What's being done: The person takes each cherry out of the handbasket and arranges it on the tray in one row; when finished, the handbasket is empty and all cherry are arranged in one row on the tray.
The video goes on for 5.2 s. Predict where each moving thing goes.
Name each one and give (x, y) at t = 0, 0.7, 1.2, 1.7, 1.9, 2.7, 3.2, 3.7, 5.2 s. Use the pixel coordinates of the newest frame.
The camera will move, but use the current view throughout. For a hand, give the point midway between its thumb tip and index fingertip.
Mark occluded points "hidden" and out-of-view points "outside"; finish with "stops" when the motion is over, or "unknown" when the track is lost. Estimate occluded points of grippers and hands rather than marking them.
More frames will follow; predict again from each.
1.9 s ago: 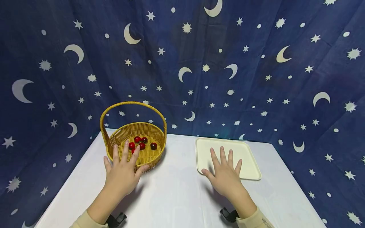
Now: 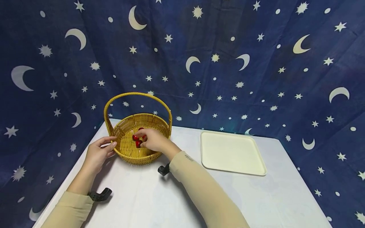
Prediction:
red cherry: (139, 144) (133, 151) (129, 154) (132, 145) (140, 143) (204, 141) stops
right hand: (137, 141) (133, 151) (129, 155) (131, 148) (140, 145) (205, 143) (207, 141) (210, 138) (141, 136)

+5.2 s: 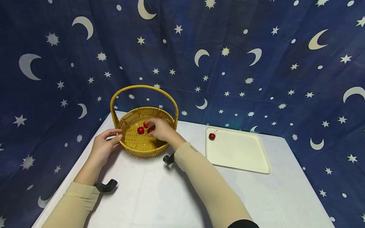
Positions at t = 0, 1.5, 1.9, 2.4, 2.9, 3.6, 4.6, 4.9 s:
red cherry: (151, 130) (171, 141) (210, 145) (221, 139) stops
right hand: (147, 130) (169, 143) (209, 145) (221, 139) (220, 138) (209, 135) (152, 127) (153, 128)

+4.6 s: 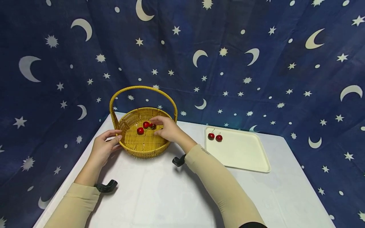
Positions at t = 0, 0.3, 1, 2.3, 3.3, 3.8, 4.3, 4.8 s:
red cherry: hidden hidden (152, 139) (202, 145) (227, 139) stops
right hand: (151, 127) (152, 129) (150, 138) (201, 145) (227, 139) (231, 134) (199, 137) (161, 131)

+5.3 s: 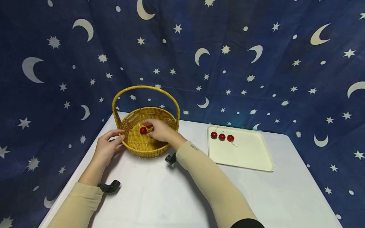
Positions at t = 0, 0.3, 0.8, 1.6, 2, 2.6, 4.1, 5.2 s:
red cherry: (143, 130) (143, 130) (147, 137) (184, 143) (227, 141) (240, 139) stops
right hand: (144, 129) (143, 130) (144, 140) (183, 145) (227, 142) (241, 139) (242, 139) (172, 133)

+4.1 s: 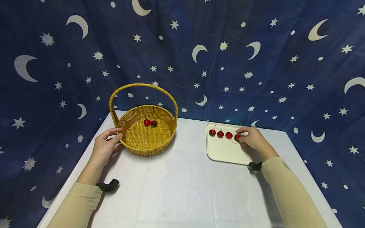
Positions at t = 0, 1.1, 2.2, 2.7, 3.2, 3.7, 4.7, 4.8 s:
dark red cherry: (154, 124) (154, 124) (152, 128) (149, 132) (172, 141) (222, 150) (245, 139) (245, 139)
right hand: (240, 137) (171, 131) (149, 128) (147, 134) (170, 144) (222, 152) (245, 140) (245, 139)

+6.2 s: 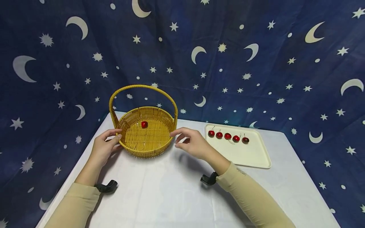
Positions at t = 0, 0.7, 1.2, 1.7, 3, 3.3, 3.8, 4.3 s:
red cherry: (144, 125) (144, 125) (144, 125) (144, 134) (234, 144) (253, 141) stops
right hand: (174, 140) (144, 125) (142, 127) (143, 137) (234, 145) (253, 143) stops

